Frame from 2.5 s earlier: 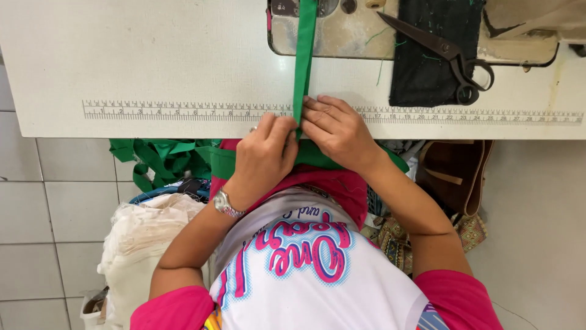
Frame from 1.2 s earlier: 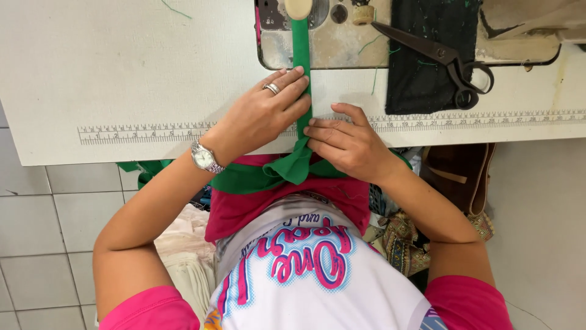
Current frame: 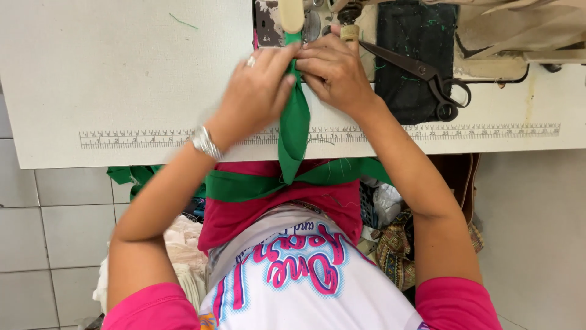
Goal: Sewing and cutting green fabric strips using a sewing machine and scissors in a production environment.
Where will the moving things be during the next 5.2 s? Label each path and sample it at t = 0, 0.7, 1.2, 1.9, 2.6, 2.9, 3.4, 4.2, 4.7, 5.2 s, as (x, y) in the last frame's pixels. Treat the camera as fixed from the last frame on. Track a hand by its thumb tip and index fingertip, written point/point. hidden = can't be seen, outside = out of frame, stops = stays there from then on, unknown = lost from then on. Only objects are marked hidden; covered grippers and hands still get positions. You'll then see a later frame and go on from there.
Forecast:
green fabric strip: (294, 115) (249, 148) (213, 200) (250, 141) (257, 119) (256, 115) (250, 128) (229, 167) stops
black tailor's scissors: (427, 72) (427, 72) (427, 72) (420, 76) (366, 118) (343, 117) (365, 117) (421, 71) stops
left hand: (292, 76)/(296, 47) (216, 238)/(231, 214) (126, 318)/(153, 305) (263, 158)/(278, 138) (259, 134)/(264, 134) (253, 142)/(265, 139) (254, 147)/(257, 142) (108, 170)/(63, 157) (87, 112)/(93, 86) (91, 116)/(103, 112)
right hand: (297, 64)/(296, 63) (306, 67)/(300, 50) (295, 97)/(286, 78) (393, 70)/(392, 44) (319, 126)/(332, 118) (282, 136)/(295, 125) (310, 131)/(321, 130) (379, 57)/(370, 46) (376, 61)/(377, 48) (375, 67)/(384, 47)

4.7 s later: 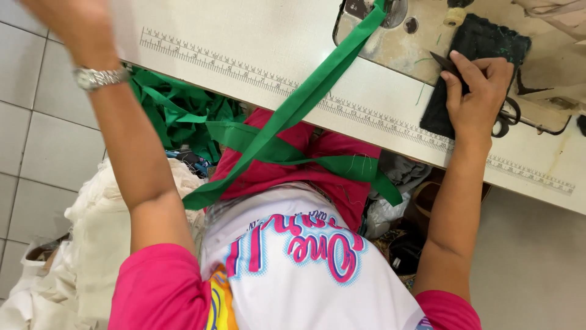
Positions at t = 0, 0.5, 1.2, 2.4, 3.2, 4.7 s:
left hand: (174, 4)/outside (184, 6)/(194, 8) (223, 13)/(224, 19) (228, 18)/(228, 20) (230, 17)/(230, 20) (86, 74)/(89, 106)
right hand: (447, 66)/(453, 53) (444, 71)/(458, 55) (443, 71)/(458, 55) (441, 71)/(457, 55) (442, 70)/(457, 56) (464, 74)/(477, 74)

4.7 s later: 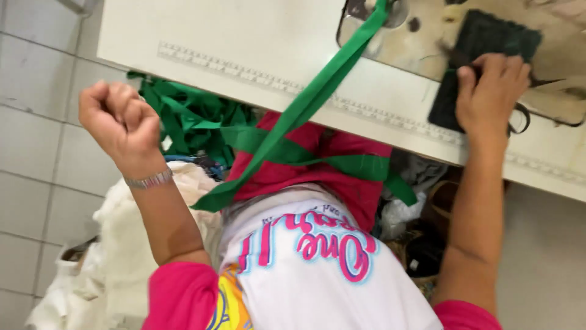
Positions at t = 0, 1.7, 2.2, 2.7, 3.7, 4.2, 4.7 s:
green fabric strip: (300, 110) (300, 110) (300, 110) (300, 110) (300, 110) (300, 110) (326, 119)
black tailor's scissors: (490, 84) (503, 68) (500, 69) (492, 72) (499, 73) stops
right hand: (465, 64)/(479, 64) (481, 55)/(493, 29) (489, 51)/(499, 33) (477, 54)/(496, 41) (344, 37)/(349, 69) (391, 64)/(382, 92) (364, 91)/(357, 91)

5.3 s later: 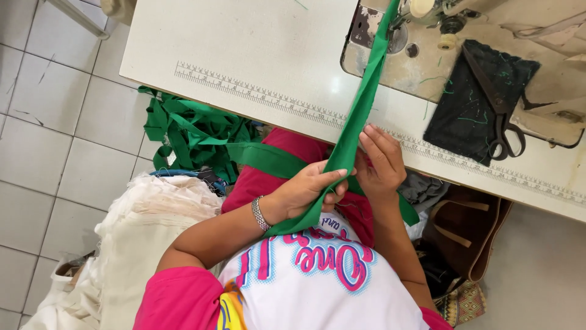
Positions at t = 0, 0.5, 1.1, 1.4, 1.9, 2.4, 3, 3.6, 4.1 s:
green fabric strip: (344, 151) (357, 148) (372, 135) (369, 137) (369, 137) (374, 124) (371, 105) (364, 99) (355, 109)
left hand: (346, 172)/(344, 174) (339, 182)/(336, 180) (360, 120)/(369, 110) (363, 121)/(373, 114) (359, 124)/(368, 116) (362, 123)/(373, 113) (367, 91)/(382, 74) (372, 57)/(390, 45) (341, 119)/(339, 113)
right hand: (353, 143)/(360, 135) (354, 145)/(348, 144) (359, 145)/(352, 145) (358, 146)/(352, 147) (357, 145)/(353, 146) (363, 142)/(358, 144) (374, 103)/(371, 107) (380, 78)/(377, 78) (380, 85)/(387, 65)

